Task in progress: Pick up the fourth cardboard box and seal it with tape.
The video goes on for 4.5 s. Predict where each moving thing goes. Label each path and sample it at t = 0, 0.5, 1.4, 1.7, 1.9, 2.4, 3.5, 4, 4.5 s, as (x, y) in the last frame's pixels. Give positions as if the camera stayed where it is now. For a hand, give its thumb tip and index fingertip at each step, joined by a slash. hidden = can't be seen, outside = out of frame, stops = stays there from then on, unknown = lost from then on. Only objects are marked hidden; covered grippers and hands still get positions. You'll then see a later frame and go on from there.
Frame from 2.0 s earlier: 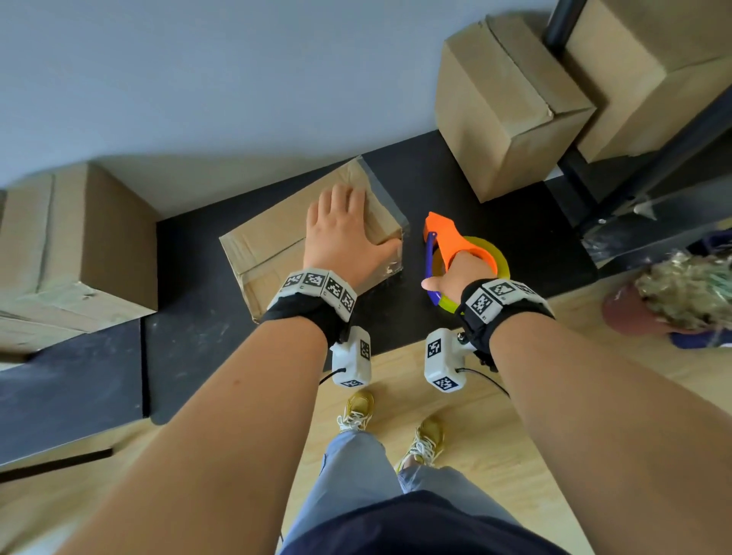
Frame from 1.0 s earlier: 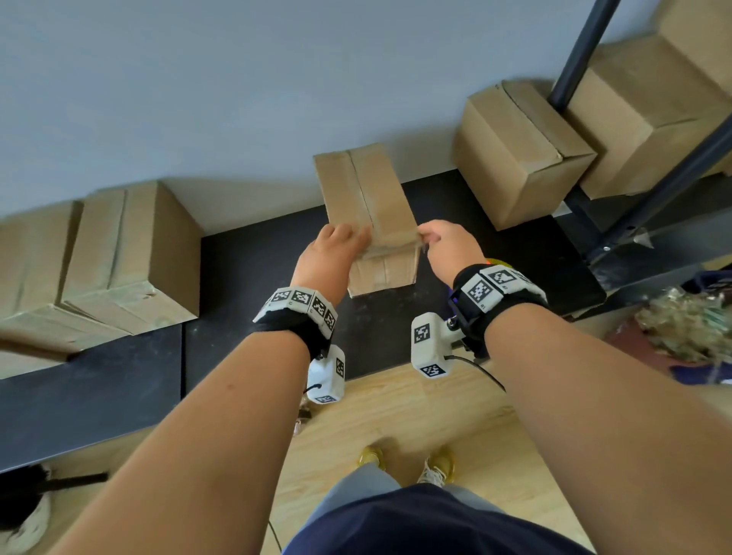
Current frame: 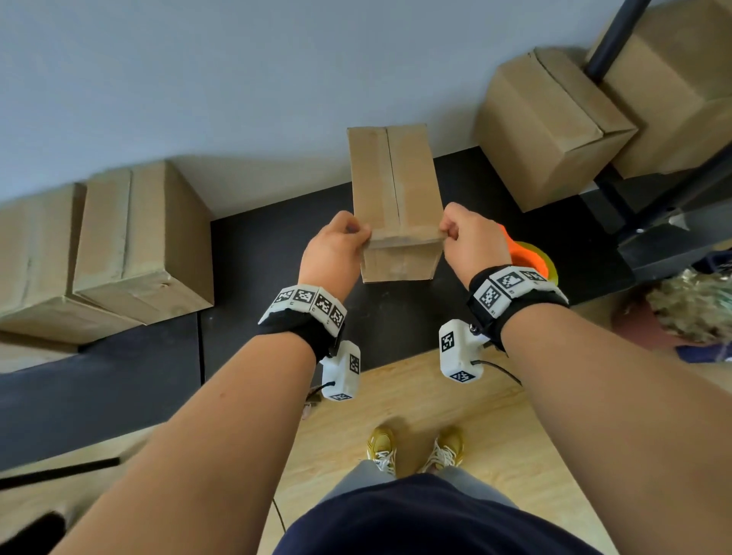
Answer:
cardboard box: (396, 204) (395, 202) (395, 200) (395, 199) (395, 200) (395, 202) (393, 186) (387, 184) (370, 192)
orange and purple tape dispenser: (527, 259) (527, 259) (527, 259) (527, 259) (527, 259) (527, 259) (518, 257) (521, 253) (507, 241)
left hand: (364, 233)/(361, 233) (368, 245)/(370, 231) (365, 230)/(357, 244) (389, 246)/(368, 241) (386, 238)/(364, 246) (368, 245)/(367, 245) (428, 208)/(411, 197) (447, 214)/(419, 185) (406, 237)/(396, 210)
right hand: (454, 236)/(445, 234) (443, 231)/(447, 241) (450, 235)/(448, 242) (436, 238)/(443, 236) (407, 235)/(433, 224) (425, 237)/(434, 226) (497, 248)/(502, 237) (474, 281)/(502, 281) (503, 225)/(502, 246)

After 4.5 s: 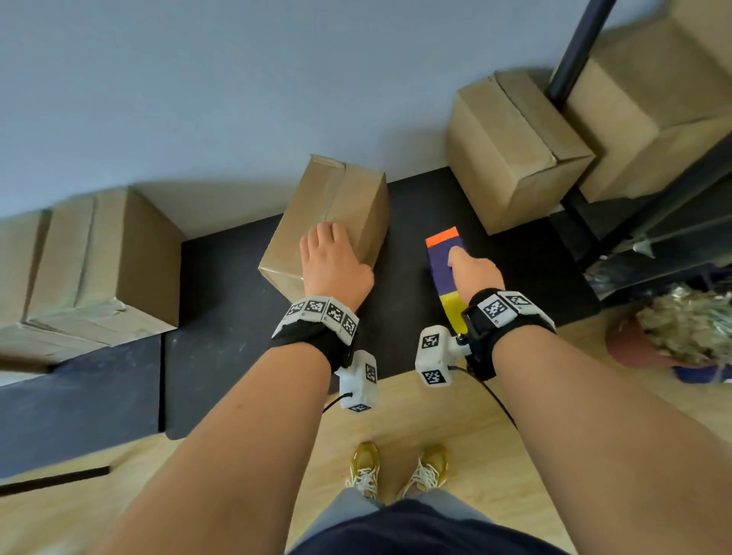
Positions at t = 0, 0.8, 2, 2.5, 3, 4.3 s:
cardboard box: (328, 217) (328, 253) (326, 277) (326, 277) (326, 277) (332, 260)
orange and purple tape dispenser: (448, 275) (394, 264) (411, 277) (438, 285) (405, 242) (393, 247)
left hand: (353, 268)/(343, 240) (317, 234)/(321, 242) (354, 227)/(359, 229) (316, 171)/(313, 177) (308, 164)/(307, 163) (313, 174)/(307, 177)
right hand: (453, 254)/(454, 275) (391, 234)/(407, 262) (404, 250)/(414, 273) (434, 256)/(442, 279) (400, 209)/(420, 232) (392, 216)/(415, 242)

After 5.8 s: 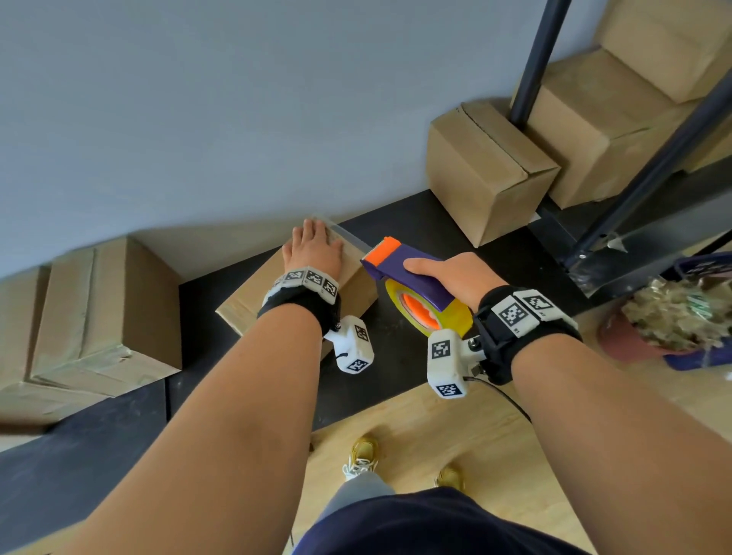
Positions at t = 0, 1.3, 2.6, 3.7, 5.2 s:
cardboard box: (303, 286) (293, 282) (290, 287) (275, 286) (275, 292)
orange and purple tape dispenser: (415, 286) (408, 291) (431, 293) stops
left hand: (334, 239)/(317, 216) (368, 254)/(318, 220) (373, 258)/(333, 232) (264, 350)/(283, 306) (236, 342)/(246, 313)
right hand: (406, 262)/(427, 276) (400, 260)/(414, 271) (407, 315)/(422, 299) (354, 291)/(338, 278) (330, 309)/(322, 302)

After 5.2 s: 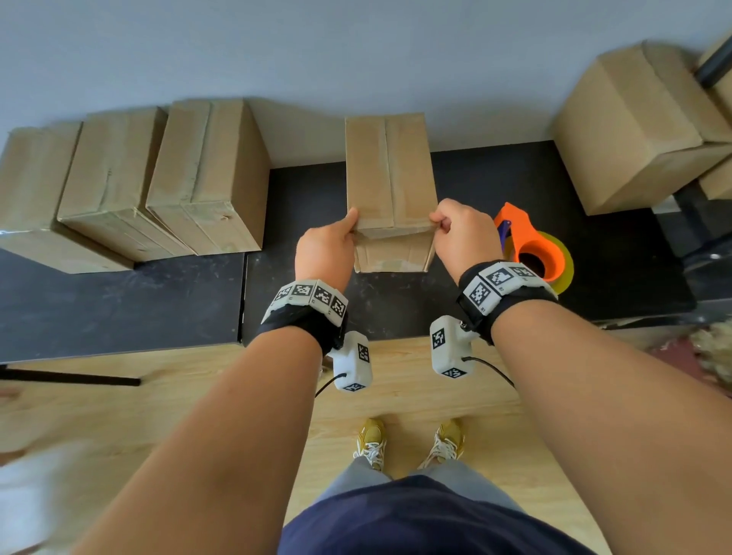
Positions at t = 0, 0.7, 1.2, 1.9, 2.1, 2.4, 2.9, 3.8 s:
cardboard box: (391, 192) (390, 193) (391, 191) (392, 192) (390, 192) (336, 184) (296, 169) (280, 180)
left hand: (340, 231)/(354, 206) (358, 229)/(348, 205) (356, 229)/(347, 210) (338, 244)/(352, 205) (345, 235)/(353, 212) (287, 232)/(292, 227) (233, 209)/(240, 179) (446, 243)/(454, 213)
right hand: (441, 226)/(433, 218) (433, 228)/(434, 227) (388, 228)/(427, 218) (443, 225)/(432, 220) (441, 223)/(428, 218) (380, 208)/(366, 196) (328, 206)/(307, 170) (490, 264)/(514, 270)

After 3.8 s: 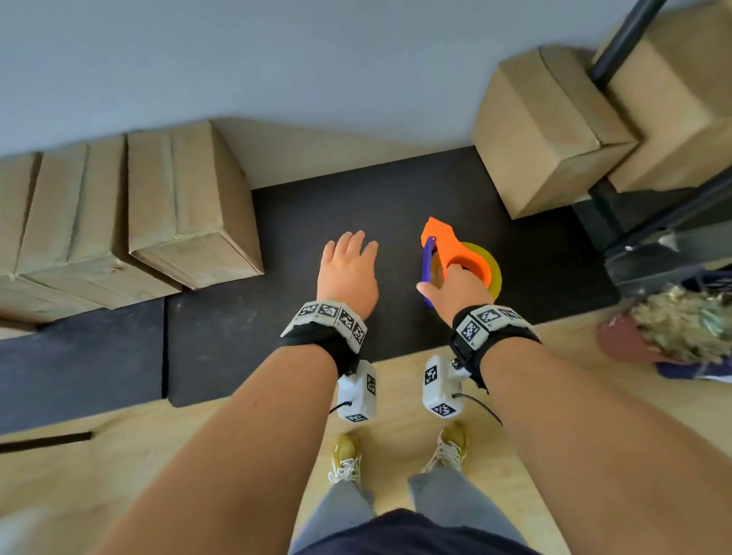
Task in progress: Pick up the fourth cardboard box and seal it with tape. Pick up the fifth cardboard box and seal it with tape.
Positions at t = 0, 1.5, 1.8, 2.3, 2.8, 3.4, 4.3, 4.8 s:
orange and purple tape dispenser: (459, 259) (612, 237) (604, 233) (569, 229) (543, 197) (482, 148) (450, 157) (456, 150)
cardboard box: (549, 129) (523, 120) (504, 131) (409, 169) (391, 187) (400, 224) stops
left hand: (367, 268)/(373, 235) (580, 166)/(607, 116) (538, 175)/(584, 130) (462, 214)/(491, 169) (460, 176)/(450, 170) (396, 86)/(423, 124) (381, 112)/(381, 114) (339, 79)/(339, 83)
right hand: (417, 282)/(443, 284) (639, 200)/(633, 237) (634, 193)/(628, 233) (601, 186)/(601, 221) (571, 161)/(564, 202) (503, 107)/(494, 141) (454, 115)/(463, 149) (453, 106)/(470, 138)

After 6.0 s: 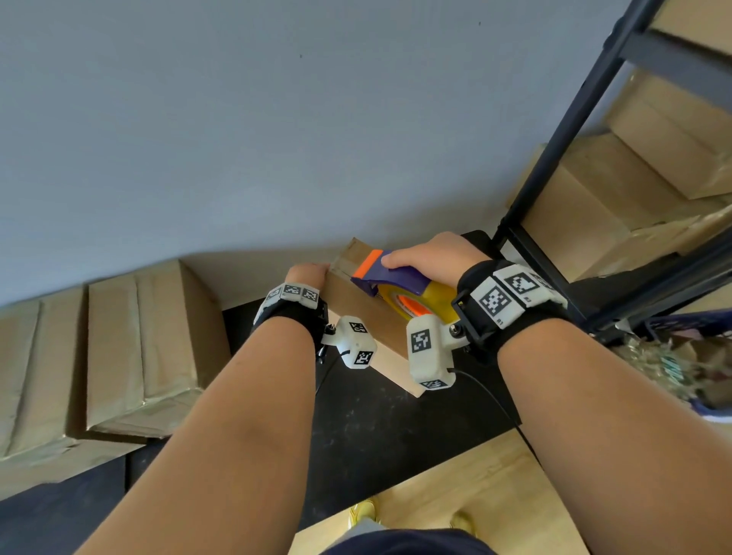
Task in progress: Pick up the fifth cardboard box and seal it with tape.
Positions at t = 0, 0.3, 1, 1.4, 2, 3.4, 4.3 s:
orange and purple tape dispenser: (405, 285) (402, 283) (417, 293) (485, 335) (483, 343) (524, 374) (547, 385)
cardboard box: (375, 317) (372, 319) (369, 316) (374, 309) (370, 310) (370, 304) (362, 301)
left hand: (320, 269)/(318, 260) (316, 260)/(321, 263) (328, 298)/(343, 258) (328, 306)/(344, 260) (348, 296)/(352, 259) (406, 309)/(395, 283) (438, 359)/(424, 304)
right hand: (384, 258)/(410, 268) (383, 256)/(408, 264) (399, 271)/(427, 277) (466, 308)/(499, 313) (467, 319)/(497, 326) (514, 357)/(524, 365) (542, 368)/(544, 371)

